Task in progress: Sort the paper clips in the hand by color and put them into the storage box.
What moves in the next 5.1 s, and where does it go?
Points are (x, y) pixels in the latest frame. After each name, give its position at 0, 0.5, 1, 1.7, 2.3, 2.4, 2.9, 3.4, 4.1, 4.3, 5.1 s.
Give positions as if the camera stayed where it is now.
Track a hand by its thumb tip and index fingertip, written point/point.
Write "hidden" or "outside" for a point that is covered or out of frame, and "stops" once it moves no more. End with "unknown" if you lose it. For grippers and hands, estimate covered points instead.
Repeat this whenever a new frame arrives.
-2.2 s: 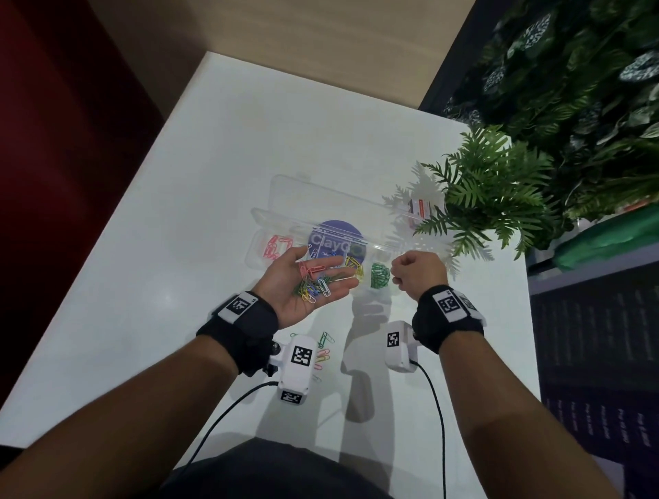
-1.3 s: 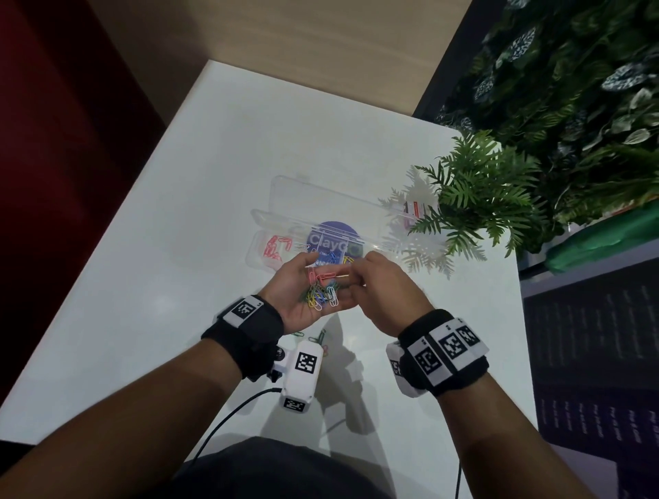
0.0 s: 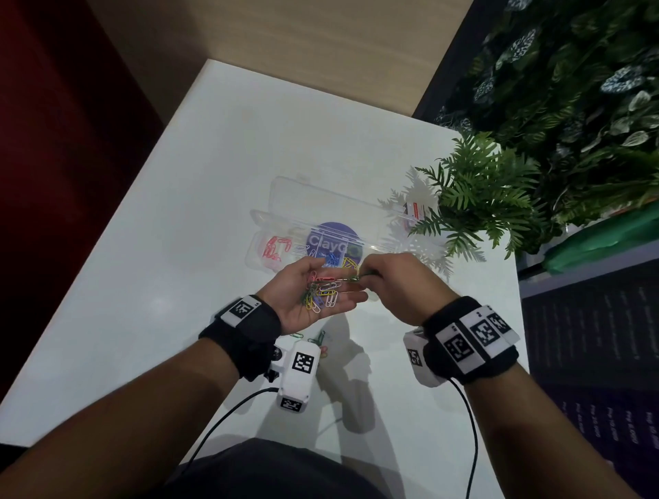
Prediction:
bunch of colored paper clips: (322, 293) (311, 289) (316, 284) (319, 298) (315, 303) (314, 304) (322, 302) (328, 290) (311, 283) (317, 285) (324, 308)
left hand: (327, 262)/(361, 277) (318, 258)/(346, 271) (318, 251)/(352, 266) (313, 243)/(359, 265) (314, 245)/(359, 273) (306, 247)/(358, 273) (310, 246)/(359, 272) (318, 241)/(367, 273) (299, 238)/(342, 266) (299, 238)/(348, 268) (299, 246)/(360, 280)
right hand: (365, 275)/(364, 281) (398, 263)/(391, 270) (392, 260)/(385, 260) (327, 279)/(326, 281) (320, 296)/(301, 290) (319, 295)/(302, 292) (329, 287)/(324, 288) (357, 263)/(362, 261) (389, 264)/(387, 270) (371, 257)/(368, 255) (328, 286)/(330, 288)

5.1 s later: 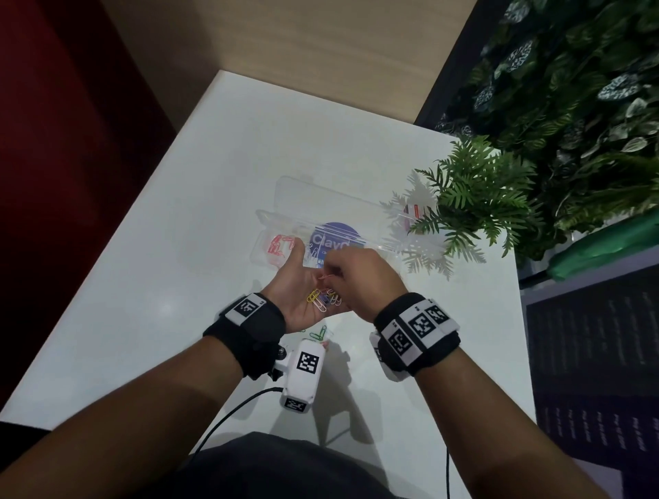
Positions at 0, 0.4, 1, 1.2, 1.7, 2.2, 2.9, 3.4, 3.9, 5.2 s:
bunch of colored paper clips: (324, 297) (294, 295) (245, 276) (229, 272) (229, 262) (234, 272) (243, 270) (230, 266) (240, 270) (244, 279)
left hand: (302, 238)/(359, 272) (279, 234)/(336, 268) (228, 217)/(280, 255) (210, 216)/(263, 252) (208, 210)/(259, 240) (219, 213)/(275, 243) (228, 214)/(277, 252) (211, 214)/(260, 246) (226, 212)/(273, 245) (236, 220)/(288, 258)
right hand: (328, 276)/(330, 278) (305, 274)/(302, 273) (283, 227)/(289, 225) (283, 230)/(284, 226) (279, 225)/(278, 221) (241, 258)/(237, 260) (262, 240)/(259, 239) (262, 220)/(264, 217) (254, 250)/(254, 253) (261, 274)/(254, 280)

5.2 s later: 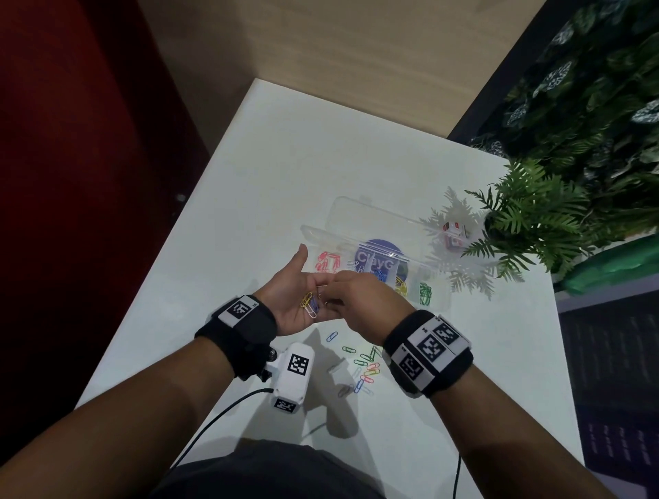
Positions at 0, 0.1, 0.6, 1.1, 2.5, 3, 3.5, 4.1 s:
bunch of colored paper clips: (311, 305) (311, 303) (305, 292) (302, 288) (307, 284) (312, 294) (321, 295) (333, 296)
left hand: (305, 245)/(353, 283) (306, 244)/(353, 283) (296, 238)/(339, 272) (289, 236)/(333, 267) (300, 243)/(335, 263) (298, 240)/(346, 270) (297, 244)/(339, 274) (309, 243)/(354, 277)
right hand: (333, 301)/(324, 307) (337, 297)/(327, 300) (374, 248)/(366, 251) (376, 251)/(366, 252) (353, 254)/(352, 254) (329, 285)/(319, 286) (319, 291)/(319, 293) (345, 274)/(349, 267)

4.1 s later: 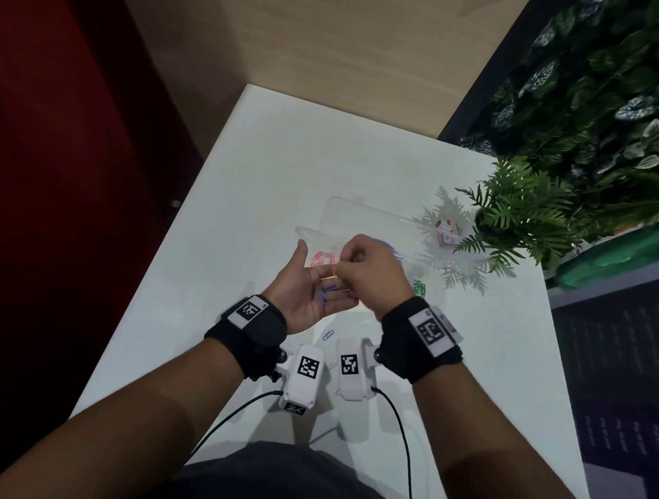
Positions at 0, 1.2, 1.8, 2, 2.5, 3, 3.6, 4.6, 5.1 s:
bunch of colored paper clips: (327, 293) (341, 290) hidden hidden hidden hidden hidden hidden hidden
small pile of mixed paper clips: (361, 365) (361, 365) (361, 365) (361, 365) (361, 365) (361, 365) (358, 363) (356, 357) (360, 349)
left hand: (302, 241)/(348, 275) (324, 245)/(364, 270) (335, 248)/(364, 271) (339, 258)/(351, 274) (320, 280)/(324, 285) (325, 355)/(339, 333) (348, 373)/(352, 340) (348, 357)/(351, 350) (344, 340)/(348, 342)
right hand: (338, 270)/(342, 263) (339, 299)/(330, 286) (350, 286)/(344, 287) (371, 275)/(367, 275) (387, 274)/(383, 268) (375, 367)/(365, 347) (365, 375)/(356, 354) (359, 359)/(352, 350) (381, 350)/(375, 347)

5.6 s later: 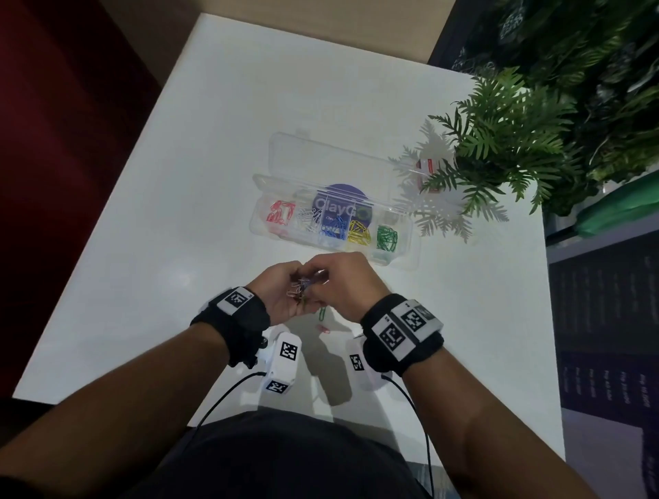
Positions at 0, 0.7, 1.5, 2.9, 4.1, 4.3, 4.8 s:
small pile of mixed paper clips: (302, 289) (272, 293) (282, 297) (282, 277) (279, 270) (282, 269) (276, 262)
green paper clip: (315, 306) (315, 306) (315, 306) (380, 233) hidden hidden hidden
green paper clip: (322, 314) (322, 314) (322, 314) (322, 314) (379, 245) (389, 233) hidden
left hand: (308, 273)/(321, 277) (284, 274)/(286, 285) (294, 267)/(299, 290) (291, 248)/(301, 267) (275, 236)/(307, 257) (281, 236)/(311, 256) (285, 246)/(303, 250)
right hand: (309, 289)/(301, 278) (322, 323)/(328, 322) (308, 285)/(307, 284) (384, 238)/(380, 240) (353, 273)/(353, 276) (398, 235)/(395, 237) (297, 258)/(297, 259)

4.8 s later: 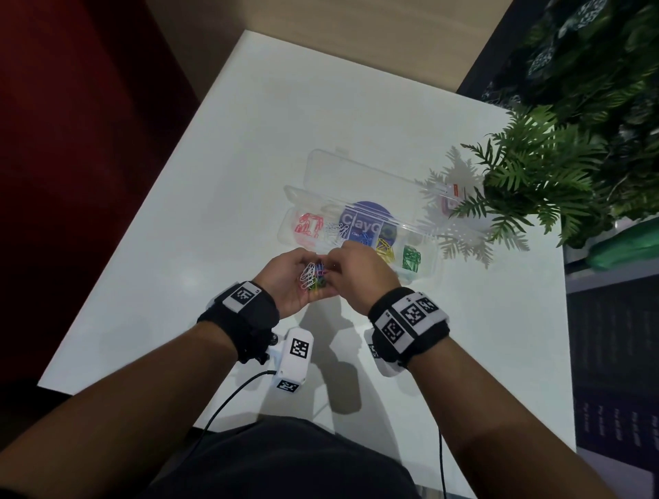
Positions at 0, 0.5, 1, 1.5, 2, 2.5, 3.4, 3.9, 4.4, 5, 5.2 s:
small pile of mixed paper clips: (313, 275) (282, 269) (289, 261) (309, 264) (311, 289) (311, 276) (311, 269) (317, 279) (311, 279) hidden hidden
left hand: (318, 259)/(336, 264) (279, 243)/(307, 256) (262, 213)/(321, 239) (280, 212)/(338, 255) (286, 221)/(343, 265) (286, 222)/(338, 267) (286, 210)/(343, 243) (292, 217)/(346, 255) (291, 218)/(343, 260) stops
right hand: (328, 272)/(328, 272) (323, 226)/(322, 224) (293, 250)/(287, 249) (320, 245)/(311, 241) (314, 272)/(299, 268) (336, 231)/(335, 232) (313, 251)/(304, 254) (315, 269)/(314, 266) (316, 264)/(318, 265) (319, 270)/(310, 267) (317, 272)/(308, 264)

